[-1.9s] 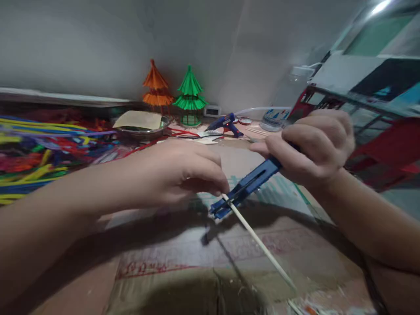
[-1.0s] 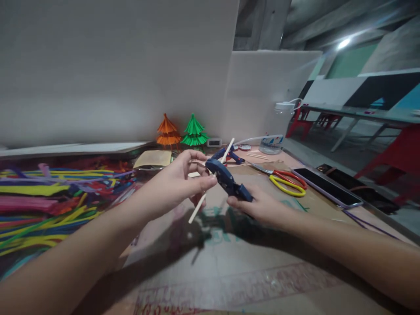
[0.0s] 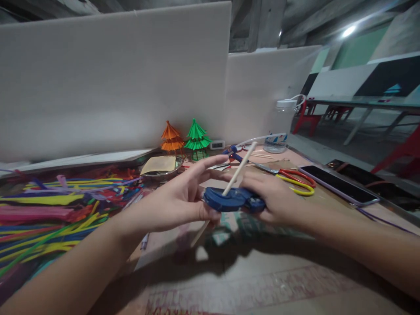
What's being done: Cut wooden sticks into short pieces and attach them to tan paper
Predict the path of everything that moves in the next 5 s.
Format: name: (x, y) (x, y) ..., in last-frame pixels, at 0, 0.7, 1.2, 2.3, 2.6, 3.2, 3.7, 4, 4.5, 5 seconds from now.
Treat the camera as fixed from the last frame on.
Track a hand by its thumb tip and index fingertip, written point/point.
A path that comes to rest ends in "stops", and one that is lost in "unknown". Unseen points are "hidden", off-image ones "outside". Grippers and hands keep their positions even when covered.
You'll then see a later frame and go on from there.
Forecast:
blue cutter: (236, 200) (268, 210) (274, 215) (278, 218) (278, 221) (276, 217) (276, 218) (274, 218) (270, 210) (269, 209)
long wooden stick: (224, 194) (316, 282) (329, 286) (338, 263) (342, 266) (329, 255) (339, 263) (336, 268) (312, 291) (320, 288)
left hand: (225, 213)/(234, 163) (236, 225)/(236, 234) (242, 233)/(240, 241) (241, 240)/(258, 250) (238, 239)/(257, 250) (236, 239)/(257, 246) (237, 237)/(259, 248) (235, 235)/(252, 251) (242, 231)/(250, 239) (241, 228)/(250, 235)
right hand: (238, 203)/(237, 197) (257, 186)/(264, 172) (259, 184)/(267, 172) (259, 187)/(268, 174) (260, 185)/(269, 174) (261, 182)/(269, 175) (260, 184)/(268, 175) (260, 183)/(268, 173) (271, 169)/(268, 168) (268, 170)/(267, 167)

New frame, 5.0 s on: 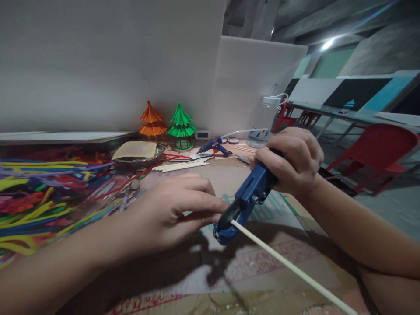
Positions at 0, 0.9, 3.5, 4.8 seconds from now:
blue cutter: (248, 196) (256, 210) (215, 179) (221, 170)
long wooden stick: (285, 262) (283, 276) (192, 184) (204, 195)
left hand: (221, 214)/(228, 220) (229, 230)/(238, 238) (206, 186)/(220, 155) (211, 201)/(225, 183)
right hand: (251, 160)/(250, 156) (244, 172)/(256, 162) (211, 194)/(218, 194) (219, 187)/(204, 174)

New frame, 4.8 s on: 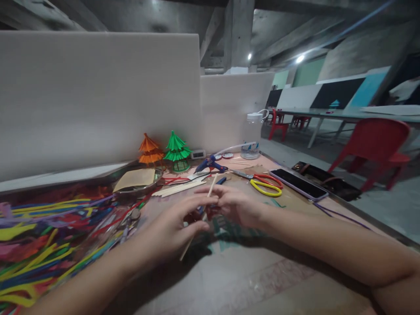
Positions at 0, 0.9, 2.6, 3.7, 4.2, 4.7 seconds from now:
blue cutter: (215, 189) (210, 202) stops
long wooden stick: (199, 217) (192, 183) (179, 178) (179, 176) (176, 175) hidden
left hand: (207, 223)/(219, 202) (190, 198)/(196, 185) (177, 179)/(183, 174) (176, 179)/(181, 187) (177, 174)/(186, 181) (181, 183)/(189, 192)
right hand: (212, 207)/(198, 196) (255, 164)/(254, 161) (238, 168)/(239, 169) unknown

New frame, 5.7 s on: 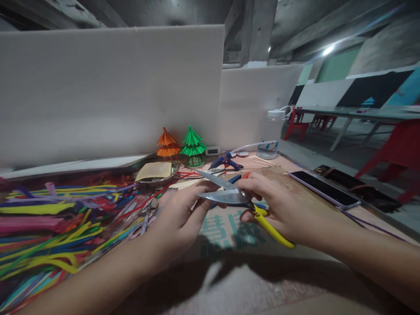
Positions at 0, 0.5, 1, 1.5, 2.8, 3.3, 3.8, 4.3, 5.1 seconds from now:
blue cutter: (234, 184) (234, 184) (234, 184) (234, 184) (234, 184) (234, 184) (234, 184) (218, 195) (244, 173)
long wooden stick: hidden hidden (204, 191) (210, 185) hidden (181, 197) (181, 197) (181, 197) (237, 161)
scissors with red and yellow handles: (251, 206) (253, 205) (259, 182) (254, 200) hidden hidden (252, 169) stops
left hand: (211, 196)/(218, 209) (215, 199)/(216, 217) (219, 180)/(214, 182) (219, 185)/(224, 189) (182, 186)/(183, 189) (183, 185)/(182, 185) (188, 191)/(186, 186) (183, 176)/(184, 178) (201, 175)/(207, 187)
right hand: (237, 214)/(231, 193) (235, 217)/(232, 199) (243, 188)/(236, 176) (235, 211)/(230, 189) unknown

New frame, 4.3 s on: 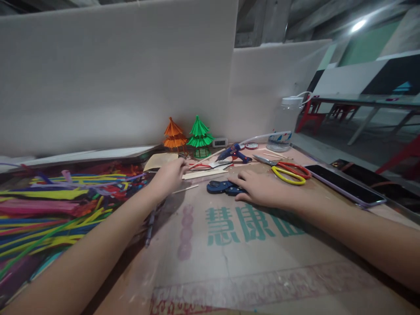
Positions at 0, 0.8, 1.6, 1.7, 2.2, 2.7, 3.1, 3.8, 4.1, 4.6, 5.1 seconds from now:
blue cutter: (226, 187) (256, 165) (266, 184) (265, 183) (267, 187) (268, 190) (273, 197) (265, 196) (262, 202) stops
long wooden stick: (185, 189) (249, 152) (298, 201) (294, 201) (296, 218) (306, 220) (310, 235) (290, 251) (292, 261) (289, 259) (290, 258)
left hand: (190, 167)/(190, 170) (209, 166)/(215, 178) (215, 192)/(254, 190) (216, 191)/(247, 196) (217, 195)/(229, 210) (220, 200)/(232, 215) (229, 207)/(243, 219) (227, 198)/(238, 212) (231, 199)/(236, 215) (230, 203)/(239, 214) (233, 200)/(237, 214)
right hand: (235, 198)/(227, 180) (260, 169)/(252, 149) (262, 182)/(261, 148) (265, 178)/(262, 148) (278, 167)/(266, 153) (277, 166)/(270, 154) (273, 165)/(274, 162) (269, 164)/(268, 165) (267, 168)/(268, 167) (267, 168)/(265, 167) (271, 169)/(263, 169)

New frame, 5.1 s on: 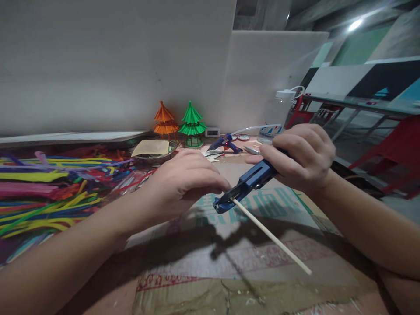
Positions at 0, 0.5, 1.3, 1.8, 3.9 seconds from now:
blue cutter: (247, 184) (247, 185) (248, 182) (232, 165) hidden
long wooden stick: (268, 233) (270, 238) (293, 227) (213, 157) (192, 157)
left hand: (222, 183)/(224, 196) (220, 186)/(226, 198) (219, 185)/(228, 188) (217, 172)/(222, 134) (207, 176)/(217, 116)
right hand: (259, 156)/(252, 155) (255, 157)/(251, 154) (256, 161)/(250, 152) (226, 187)/(223, 168) unknown

